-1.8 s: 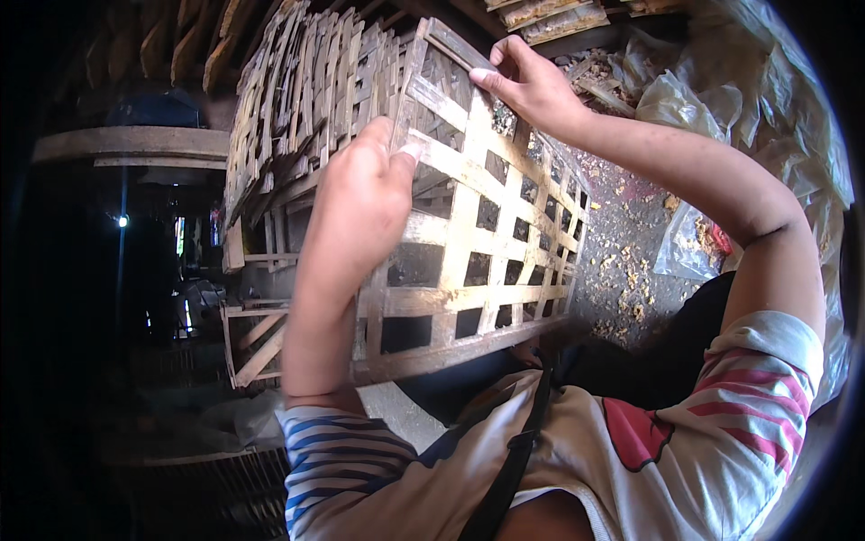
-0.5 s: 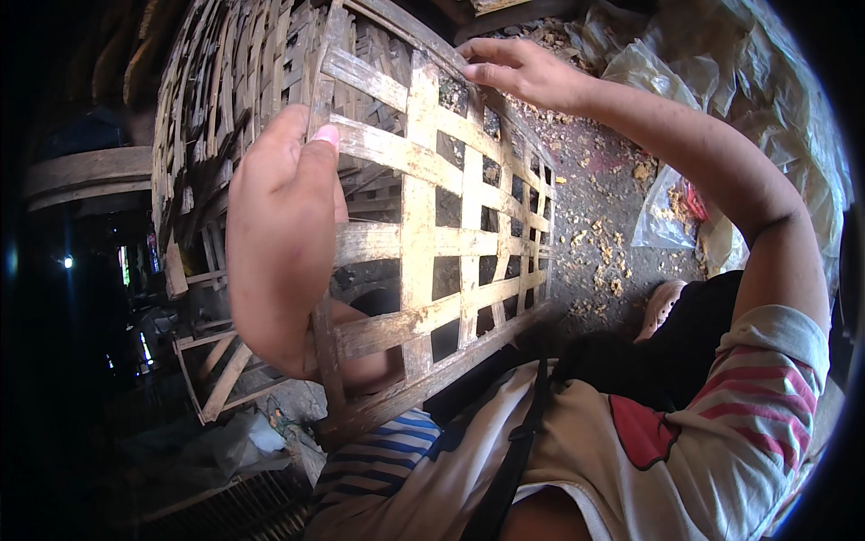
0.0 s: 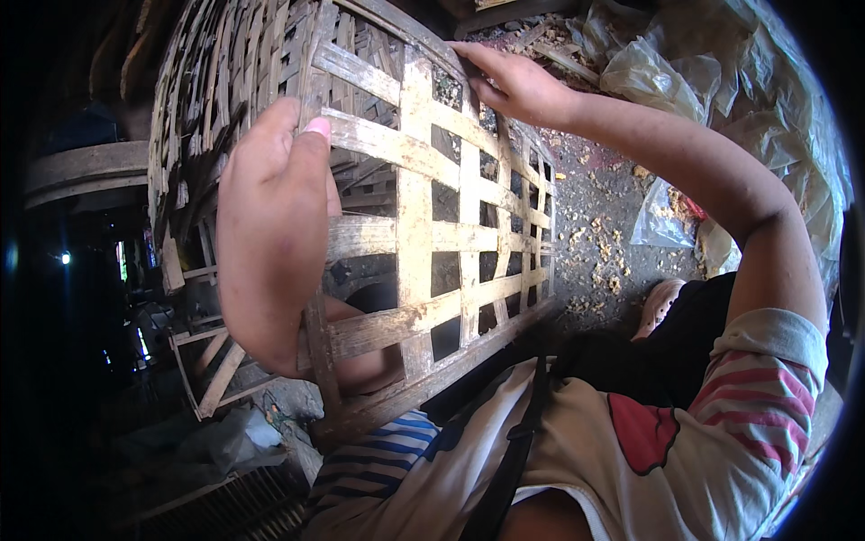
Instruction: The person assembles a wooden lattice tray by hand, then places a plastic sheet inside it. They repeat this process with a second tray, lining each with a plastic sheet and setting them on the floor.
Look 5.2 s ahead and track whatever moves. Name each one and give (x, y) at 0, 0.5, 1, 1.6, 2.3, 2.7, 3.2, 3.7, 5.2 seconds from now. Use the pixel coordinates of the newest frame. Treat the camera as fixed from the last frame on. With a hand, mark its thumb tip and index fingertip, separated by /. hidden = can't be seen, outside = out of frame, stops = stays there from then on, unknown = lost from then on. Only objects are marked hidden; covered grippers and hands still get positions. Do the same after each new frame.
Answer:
woven bamboo lattice tray: (447, 210) (452, 209) (452, 212) (455, 215) (441, 223) (446, 225) (448, 227) (445, 232) (406, 200)
left hand: (319, 123)/(336, 129) (321, 118)/(347, 134) (322, 127)/(349, 119) (331, 118)/(348, 126) (282, 134)/(304, 139) (292, 138)/(315, 151) (298, 141)/(319, 160) (297, 154)/(315, 162) (236, 170)/(254, 171)
right hand: (471, 82)/(451, 46) (474, 75)/(469, 48) (455, 61)/(473, 52) (497, 62)/(504, 57) (513, 129)/(504, 111) (494, 126)/(501, 109) (535, 135)/(523, 114) (544, 155)/(545, 153) (550, 169)/(547, 164)

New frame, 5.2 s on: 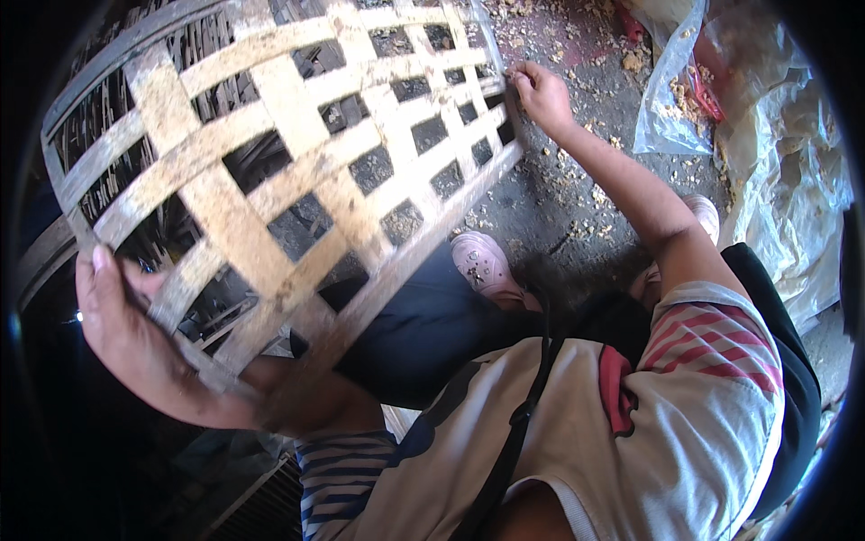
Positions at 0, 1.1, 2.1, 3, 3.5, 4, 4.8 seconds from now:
woven bamboo lattice tray: (324, 162) (316, 166) (318, 166) (312, 164) (313, 160) (312, 161) (318, 182)
left hand: (102, 243)/(123, 228) (110, 212)/(132, 218) (100, 195)/(114, 182) (109, 213)/(118, 205) (110, 216)/(130, 220) (109, 213)/(127, 216) (115, 230)/(141, 222)
right hand: (519, 75)/(515, 70) (487, 177)/(475, 174) (431, 223)/(417, 228) (500, 161)/(488, 158) (497, 158)/(495, 158) (508, 146)/(511, 144) (438, 170)/(429, 111)

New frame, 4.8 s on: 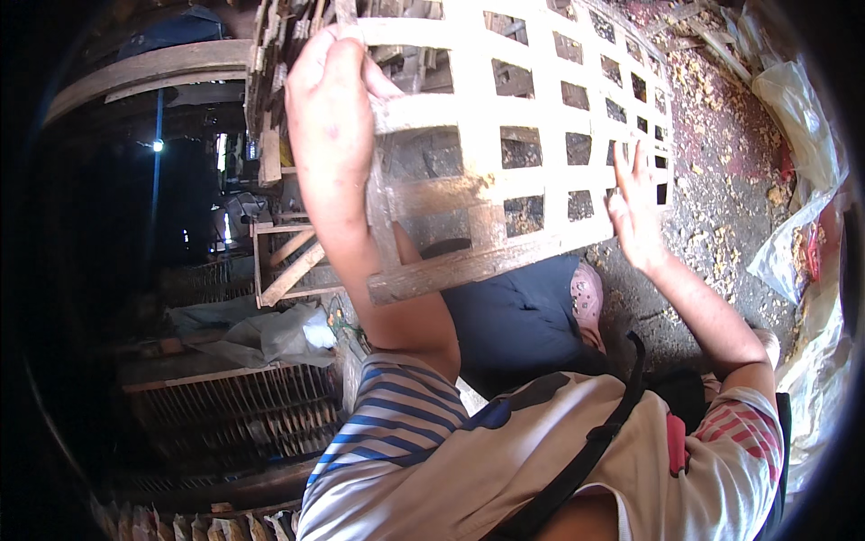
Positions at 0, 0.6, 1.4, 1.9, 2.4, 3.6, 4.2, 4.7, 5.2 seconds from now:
woven bamboo lattice tray: (541, 142) (628, 126) (694, 206) (689, 204) (692, 207) (716, 206) (715, 217) (725, 219) (711, 214)
left hand: (348, 43)/(374, 57) (292, 100)/(300, 74) (578, 197)/(574, 179) (578, 195)/(566, 169) (577, 193)/(578, 181) (597, 176)/(592, 167) (604, 177)/(602, 166) (608, 180)/(609, 180) (607, 180)/(605, 173)
right hand: (612, 196)/(627, 145) (726, 119)/(731, 117) (799, 199)/(796, 200) (798, 216)/(800, 216) (794, 217)/(798, 209) unknown

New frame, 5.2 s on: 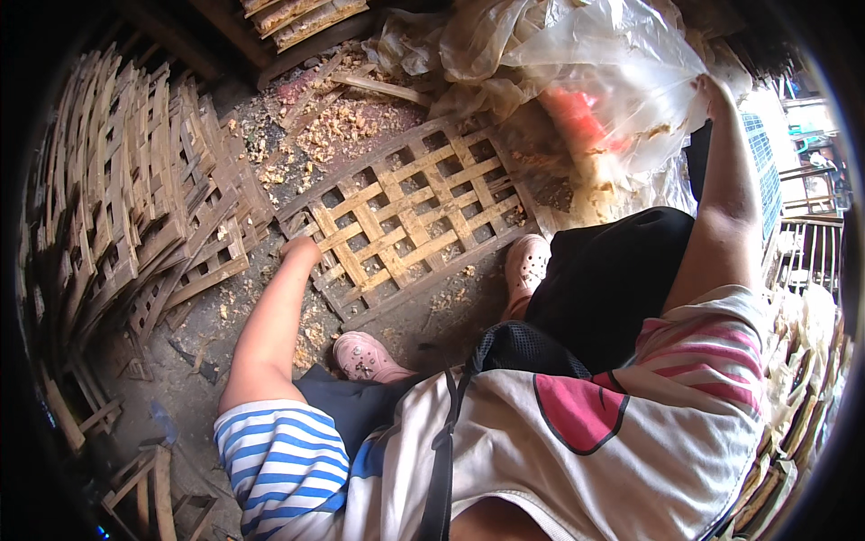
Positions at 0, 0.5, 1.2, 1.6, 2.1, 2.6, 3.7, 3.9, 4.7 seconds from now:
translucent plastic sheet: (608, 88) (642, 100) (654, 211) (699, 242) (728, 233) (705, 232) (767, 254) (741, 220) (712, 228)
left hand: (317, 259)/(312, 255) (381, 207)/(376, 217) (663, 243)/(673, 202) (712, 245)/(724, 163) (747, 187)/(725, 179) (726, 154)/(717, 165) (803, 211)/(782, 202) (810, 169)/(790, 177) (745, 153)/(755, 174)
right hand: (696, 72)/(694, 77) (790, 98)/(783, 89) (771, 207)/(758, 206) (743, 196)/(725, 175) (756, 203)/(756, 174) (692, 205)/(693, 190) (829, 193)/(826, 210) (831, 211)/(820, 211) (724, 235)/(732, 229)

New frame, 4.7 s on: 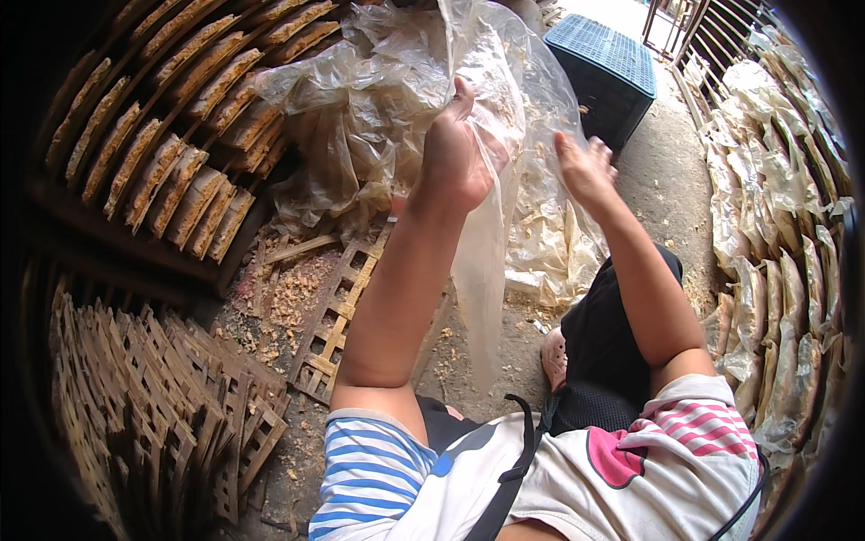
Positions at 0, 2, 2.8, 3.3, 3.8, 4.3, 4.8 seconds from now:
translucent plastic sheet: (503, 149) (471, 180) (437, 133) (455, 152) (450, 160) (425, 177) (442, 173)
left hand: (453, 79)/(492, 74) (414, 110)/(451, 102) (467, 139)/(448, 140) (442, 150)/(471, 138) (420, 150)/(453, 138) (345, 140)/(375, 114) (380, 136)/(422, 127)
right hand: (549, 134)/(565, 120) (503, 187)/(530, 176) (487, 205)/(482, 185) (482, 185)/(489, 134) (478, 201)/(486, 167) (483, 360)/(466, 275) (449, 246)/(445, 236)

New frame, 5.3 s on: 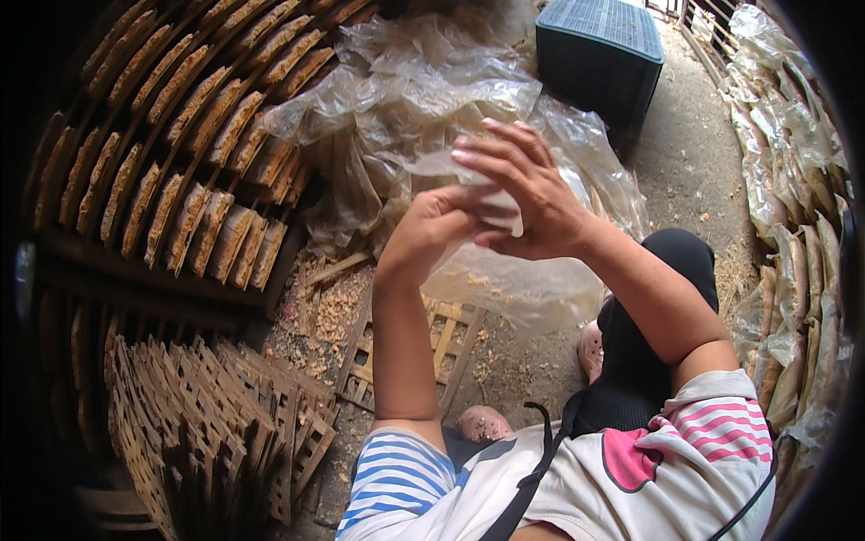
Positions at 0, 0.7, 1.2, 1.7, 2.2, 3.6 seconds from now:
translucent plastic sheet: (507, 257) (516, 262) (496, 212) (510, 197) (499, 263) (466, 225)
left hand: (473, 217)/(496, 183) (449, 183)/(474, 179) (397, 166)/(434, 152) (431, 161)/(450, 144) (429, 163)/(470, 150) (395, 167)/(442, 151)
right hand: (478, 233)/(461, 166) (463, 189)/(453, 128) (458, 312)/(468, 220) (461, 237)/(449, 182) (473, 203)/(480, 116) (471, 201)/(473, 158)

